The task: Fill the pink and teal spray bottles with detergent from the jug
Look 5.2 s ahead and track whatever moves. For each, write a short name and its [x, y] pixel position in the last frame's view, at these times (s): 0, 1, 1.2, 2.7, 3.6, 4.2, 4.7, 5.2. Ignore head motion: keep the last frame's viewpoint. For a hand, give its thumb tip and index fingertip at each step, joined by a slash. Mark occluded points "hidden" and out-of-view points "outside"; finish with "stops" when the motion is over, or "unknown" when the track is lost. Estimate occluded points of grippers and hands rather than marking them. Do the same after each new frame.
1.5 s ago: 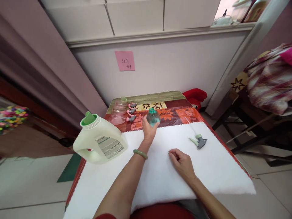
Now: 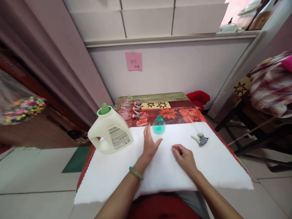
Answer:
cream detergent jug with green spout: [111, 131] [112, 132] [115, 130] [121, 134] [123, 129] [122, 127] stops
left hand: [160, 139]/[151, 126] [102, 136]/[100, 138] [103, 135]/[100, 135] [111, 146]/[107, 138] [114, 139]/[105, 131] [116, 137]/[105, 127] stops
right hand: [174, 149]/[173, 150] [134, 138]/[136, 134] [130, 142]/[138, 125] [139, 134]/[137, 128] [143, 128]/[142, 123] stops

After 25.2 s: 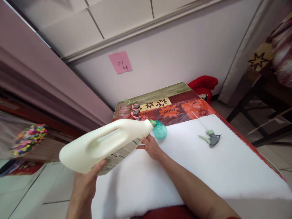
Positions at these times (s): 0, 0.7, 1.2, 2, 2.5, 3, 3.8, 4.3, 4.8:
cream detergent jug with green spout: [109, 145] [109, 145] [109, 145] [109, 144] [109, 144] [109, 145] [121, 144] [124, 143] [124, 140]
left hand: [106, 156]/[96, 143] [105, 156]/[95, 142] [105, 156]/[95, 143] [105, 156]/[96, 143] [105, 156]/[95, 143] [105, 156]/[95, 143] [119, 160]/[115, 151] [124, 163]/[121, 169] [117, 153]/[110, 149]
right hand: [141, 138]/[138, 133] [141, 138]/[138, 134] [141, 138]/[138, 133] [141, 138]/[138, 133] [141, 137]/[138, 133] [140, 138]/[138, 133] [131, 145]/[134, 127] unknown

